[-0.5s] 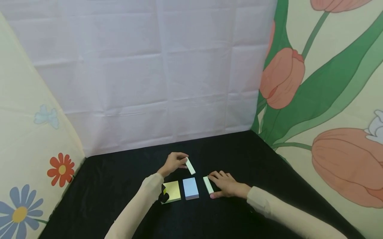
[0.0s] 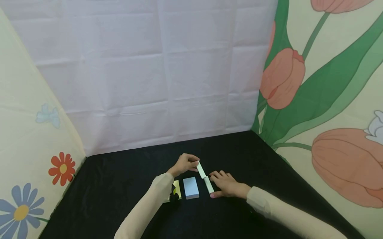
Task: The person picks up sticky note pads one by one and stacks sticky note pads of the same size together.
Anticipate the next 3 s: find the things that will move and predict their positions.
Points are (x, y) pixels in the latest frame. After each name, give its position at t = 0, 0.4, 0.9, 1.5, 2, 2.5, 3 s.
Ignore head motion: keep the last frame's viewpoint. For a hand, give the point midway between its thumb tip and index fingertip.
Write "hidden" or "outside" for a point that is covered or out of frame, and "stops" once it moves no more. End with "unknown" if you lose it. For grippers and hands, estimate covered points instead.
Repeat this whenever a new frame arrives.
narrow pale green sticky note pad: (201, 170) (206, 175) (207, 178) (209, 183) stops
left hand: (207, 162) (212, 167) (214, 170) (216, 175) stops

